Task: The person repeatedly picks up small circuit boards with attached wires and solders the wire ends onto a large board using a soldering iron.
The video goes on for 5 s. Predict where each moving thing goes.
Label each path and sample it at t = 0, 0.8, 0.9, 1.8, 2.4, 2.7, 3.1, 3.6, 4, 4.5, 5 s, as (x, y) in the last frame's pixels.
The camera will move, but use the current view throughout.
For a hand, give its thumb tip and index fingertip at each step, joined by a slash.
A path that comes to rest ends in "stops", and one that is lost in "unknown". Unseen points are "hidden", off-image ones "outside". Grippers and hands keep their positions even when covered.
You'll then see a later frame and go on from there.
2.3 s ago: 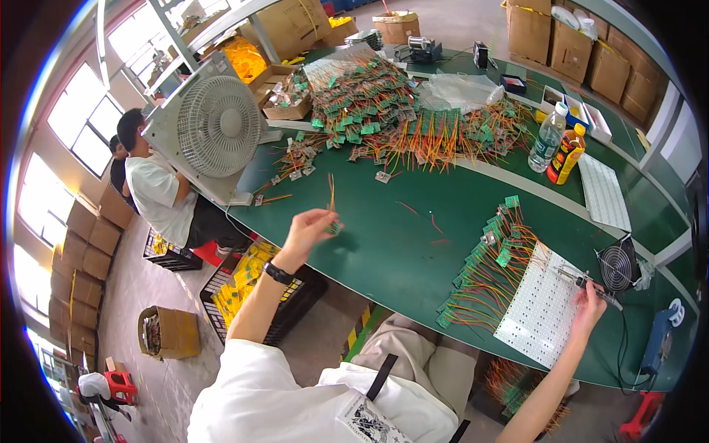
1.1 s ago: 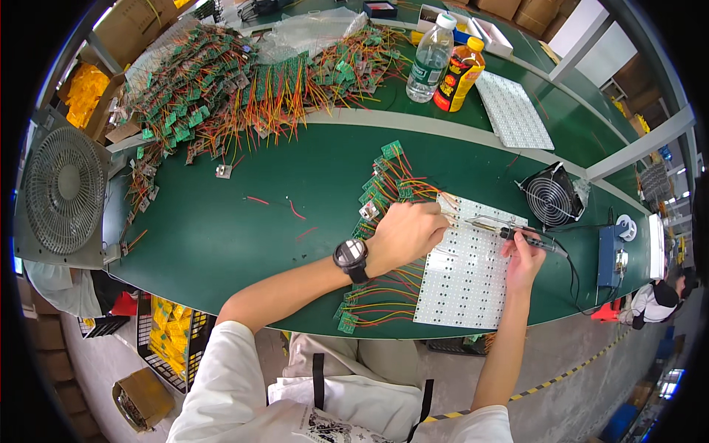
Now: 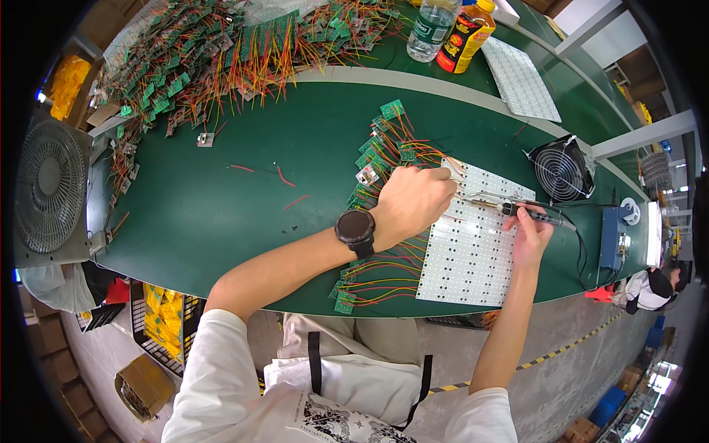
left hand: (445, 194)/(441, 195) (446, 194)/(441, 195) (446, 194)/(441, 195) (455, 215)/(451, 202) (463, 206)/(459, 201) (451, 202)/(449, 198) stops

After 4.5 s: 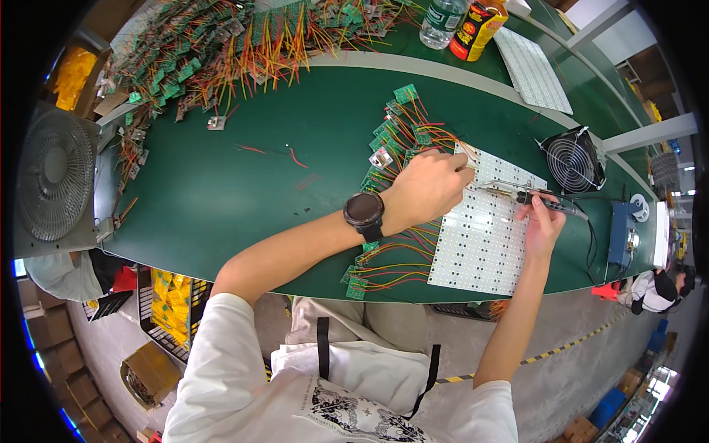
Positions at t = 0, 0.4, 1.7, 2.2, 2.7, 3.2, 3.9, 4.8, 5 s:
small green circuit board with wires: (216, 123) (216, 123) (264, 170) (426, 201) hidden hidden hidden hidden hidden
left hand: (461, 189)/(460, 181) (451, 196)/(458, 177) (261, 148)/(272, 143) (453, 170)/(453, 171) (462, 198)/(455, 193) (473, 203)/(470, 198) (460, 197)/(459, 195) stops

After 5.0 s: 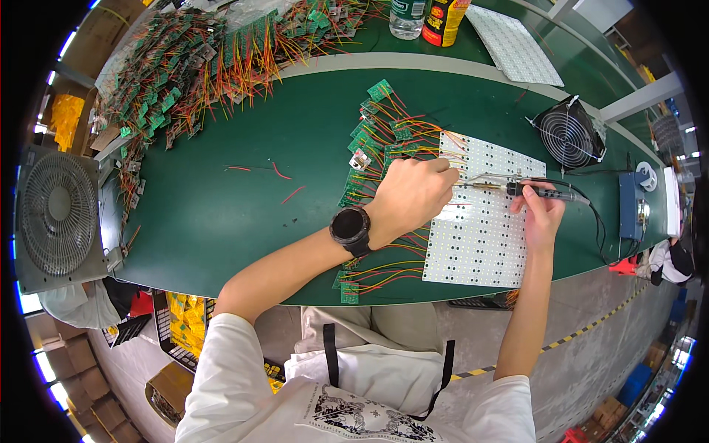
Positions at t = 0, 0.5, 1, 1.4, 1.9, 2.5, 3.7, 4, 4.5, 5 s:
left hand: (446, 186)/(444, 183) (447, 185)/(445, 183) (461, 211)/(448, 199) (448, 213)/(440, 202) (452, 193)/(452, 189) (452, 188)/(450, 184) (450, 188)/(449, 182) (451, 186)/(448, 182) (440, 195)/(447, 164) (150, 167)/(129, 160)
right hand: (527, 189)/(525, 181) (538, 186)/(534, 178) (538, 185)/(534, 178) (540, 182)/(535, 176) (538, 186)/(534, 179) (534, 189)/(531, 181) (529, 191)/(527, 184) (534, 191)/(531, 182) (527, 180)/(525, 176) (528, 178)/(528, 174)

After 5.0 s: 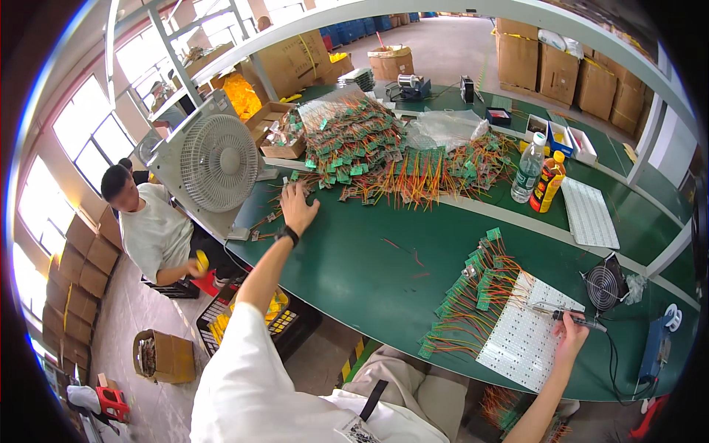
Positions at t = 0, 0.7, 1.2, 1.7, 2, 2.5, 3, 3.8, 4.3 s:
small green circuit board with wires: hidden hidden hidden hidden hidden (323, 249) (376, 284) (389, 303) (421, 287)
left hand: (314, 201)/(303, 184) (311, 192)/(302, 182) (305, 192)/(299, 183) (300, 193)/(295, 189) (283, 187)/(279, 186) (316, 240)/(321, 245) (365, 274)/(372, 272) (385, 293)/(389, 288) (429, 268)/(433, 265)

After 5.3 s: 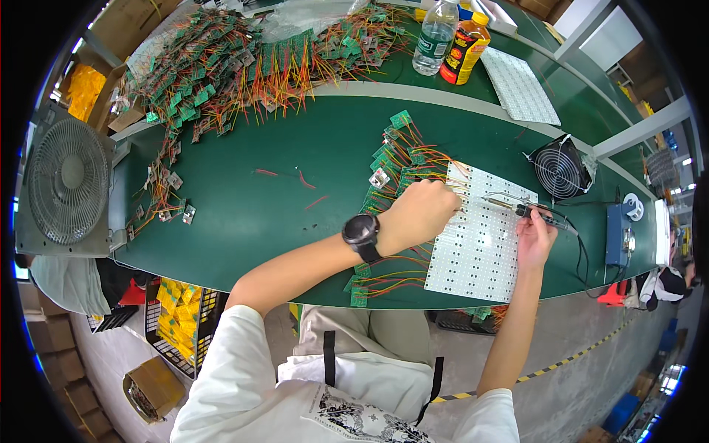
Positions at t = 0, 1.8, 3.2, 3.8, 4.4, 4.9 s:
soldering iron: (533, 215) (522, 228) (532, 226) (533, 223) (538, 222) (525, 228)
left hand: (452, 213)/(450, 212) (451, 217)/(448, 215) (441, 236)/(439, 232) (464, 230)/(461, 227) (451, 218)/(452, 215) (454, 223)/(454, 220)
right hand: (538, 210)/(534, 205) (523, 228)/(522, 220) (534, 222)/(532, 216) (535, 221)/(532, 215) (540, 221)/(542, 217) (524, 225)/(522, 220)

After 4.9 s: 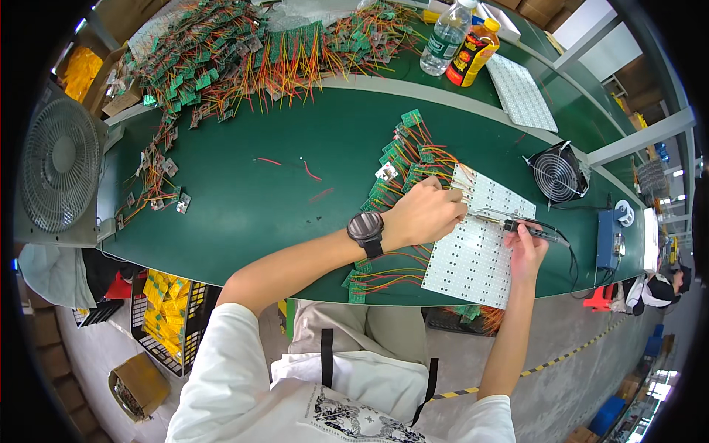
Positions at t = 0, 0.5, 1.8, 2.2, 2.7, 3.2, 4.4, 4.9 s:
soldering iron: (521, 228) (518, 232) (519, 233) (526, 228) (536, 223) stops
small green circuit board with wires: (183, 203) (183, 203) (183, 203) (183, 203) (183, 203) (183, 203) (209, 191) (292, 170)
left hand: (453, 221)/(454, 217) (455, 218)/(453, 215) (451, 220)/(451, 215) (453, 216)/(453, 211) (409, 216)/(419, 198) (173, 189)/(171, 205) (206, 168)/(201, 157) (281, 156)/(278, 139)
right hand: (521, 225)/(519, 220) (519, 231)/(518, 224) (520, 231)/(518, 224) (529, 226)/(529, 221) (540, 221)/(538, 219) stops

